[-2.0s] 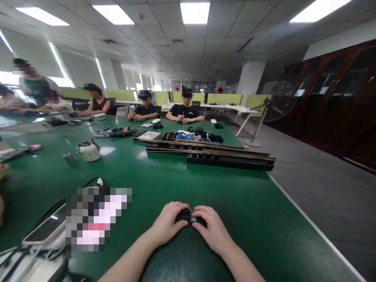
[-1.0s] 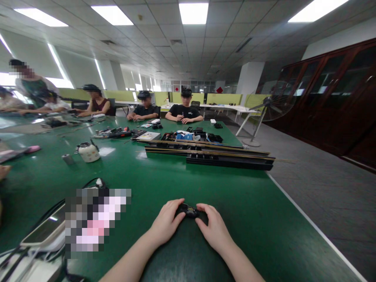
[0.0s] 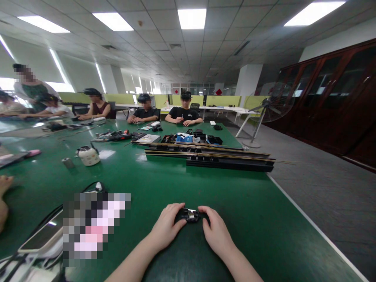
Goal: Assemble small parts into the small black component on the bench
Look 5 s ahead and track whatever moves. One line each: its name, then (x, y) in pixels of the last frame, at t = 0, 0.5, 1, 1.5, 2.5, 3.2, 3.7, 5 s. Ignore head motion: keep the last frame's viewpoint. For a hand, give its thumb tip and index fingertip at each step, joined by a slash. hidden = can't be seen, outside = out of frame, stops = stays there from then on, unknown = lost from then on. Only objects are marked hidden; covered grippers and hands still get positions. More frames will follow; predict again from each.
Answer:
small gray metal part: (192, 215) (193, 218) (194, 221) (196, 218) (204, 205) (209, 202) stops
right hand: (206, 220)/(198, 209) (196, 223)/(194, 214) (196, 227)/(193, 221) (198, 221)/(196, 217) (203, 209)/(205, 205) (210, 204)/(210, 198) (213, 203)/(212, 199) (213, 202)/(213, 198)

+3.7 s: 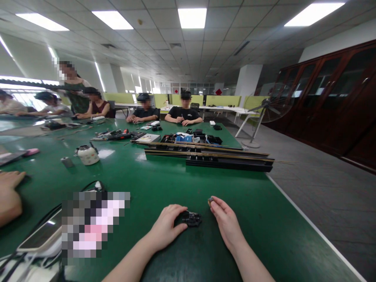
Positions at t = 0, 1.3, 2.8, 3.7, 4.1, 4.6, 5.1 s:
small gray metal part: (210, 201) (210, 200) (194, 217) stops
right hand: (212, 202)/(212, 198) (212, 201)/(212, 197) (195, 220)/(194, 213) (197, 227)/(193, 211) stops

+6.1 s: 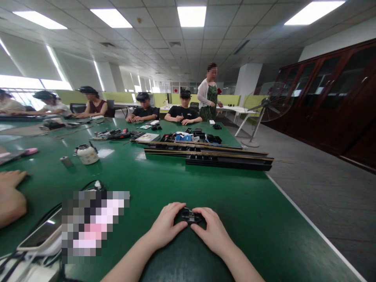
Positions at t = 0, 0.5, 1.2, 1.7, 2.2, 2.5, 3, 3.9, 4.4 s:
small gray metal part: (192, 218) (191, 219) (192, 218) (197, 210) (202, 204) (206, 202) (208, 201) stops
right hand: (195, 225)/(191, 213) (194, 226)/(190, 217) (194, 225)/(190, 219) (197, 213)/(197, 208) (202, 207)/(204, 203) (207, 203)/(208, 200) (211, 201)/(210, 198) stops

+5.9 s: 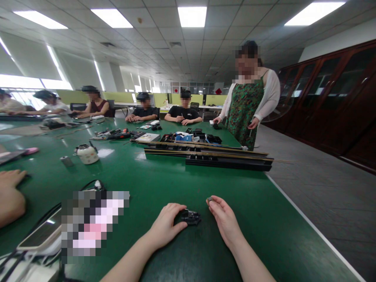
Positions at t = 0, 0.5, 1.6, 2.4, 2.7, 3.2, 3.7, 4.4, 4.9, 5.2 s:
small gray metal part: (209, 201) (206, 201) (193, 216) stops
right hand: (210, 201)/(211, 197) (208, 203)/(208, 197) (193, 222)/(190, 214) (192, 226)/(188, 219) (195, 227)/(192, 210) stops

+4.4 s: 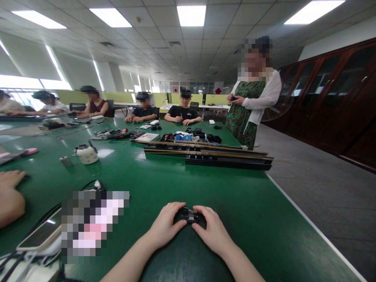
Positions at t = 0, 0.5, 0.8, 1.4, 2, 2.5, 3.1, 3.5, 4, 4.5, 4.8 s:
small black component: (189, 215) (189, 216) (189, 215) (188, 216) (188, 216) (187, 217) (187, 217) (187, 217) (183, 219) stops
right hand: (196, 225)/(193, 210) (197, 225)/(193, 210) (197, 225)/(192, 211) (194, 225)/(191, 213) (193, 226)/(190, 214) (193, 226)/(189, 217) (192, 225)/(189, 219) (192, 225)/(189, 220) (189, 226)/(185, 221) (192, 218)/(190, 213) (193, 213)/(193, 208)

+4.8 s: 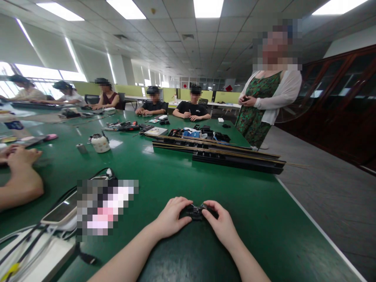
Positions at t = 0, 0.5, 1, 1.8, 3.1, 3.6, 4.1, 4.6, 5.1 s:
small gray metal part: (203, 207) (206, 201) (213, 199) (218, 196) (221, 195) (219, 196) (205, 202) (198, 215) (198, 215)
right hand: (204, 209)/(203, 204) (206, 203)/(206, 198) (214, 199)/(214, 195) (221, 197)/(220, 193) (223, 196)/(222, 194) (222, 196)/(221, 193) (206, 205)/(206, 199) (199, 219)/(195, 213) (198, 221)/(194, 213)

